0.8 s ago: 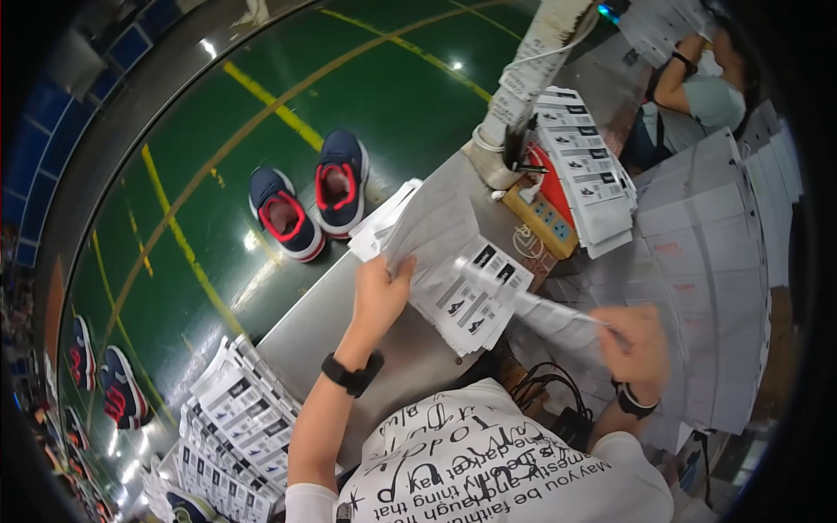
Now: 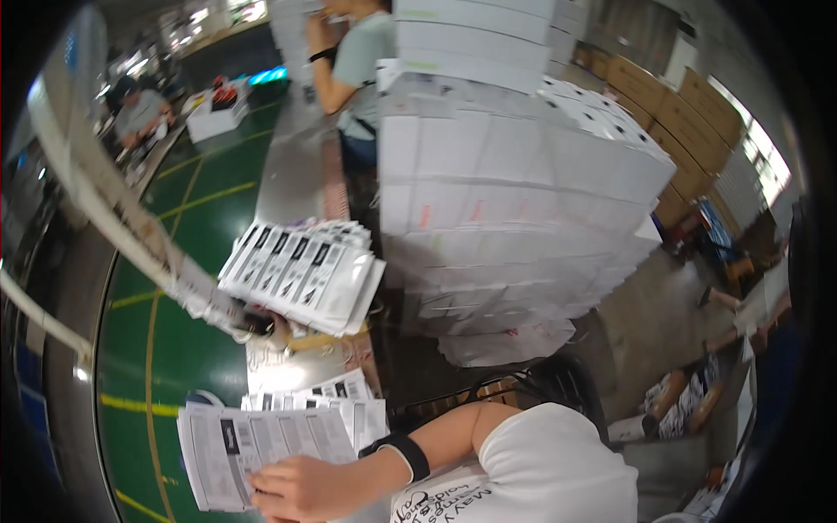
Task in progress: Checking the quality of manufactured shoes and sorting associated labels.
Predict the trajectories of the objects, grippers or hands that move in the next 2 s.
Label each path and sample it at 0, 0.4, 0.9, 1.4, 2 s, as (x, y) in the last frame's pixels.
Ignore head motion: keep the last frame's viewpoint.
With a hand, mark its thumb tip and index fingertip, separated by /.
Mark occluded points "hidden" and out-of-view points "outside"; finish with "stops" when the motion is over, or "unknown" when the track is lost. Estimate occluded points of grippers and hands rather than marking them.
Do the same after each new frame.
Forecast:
bunch of white label sheets: (262, 451) (252, 440) (244, 468) (251, 492) outside
small barcode label: hidden hidden hidden (232, 436) (203, 377)
left hand: (286, 498)/(279, 489) (301, 497)/(283, 481) (318, 511)/(312, 501) (307, 521)/(298, 512) outside
right hand: (276, 512)/(264, 495) (282, 502)/(260, 487) (286, 511)/(268, 506) (260, 462)/(265, 461) (206, 410)/(203, 392)

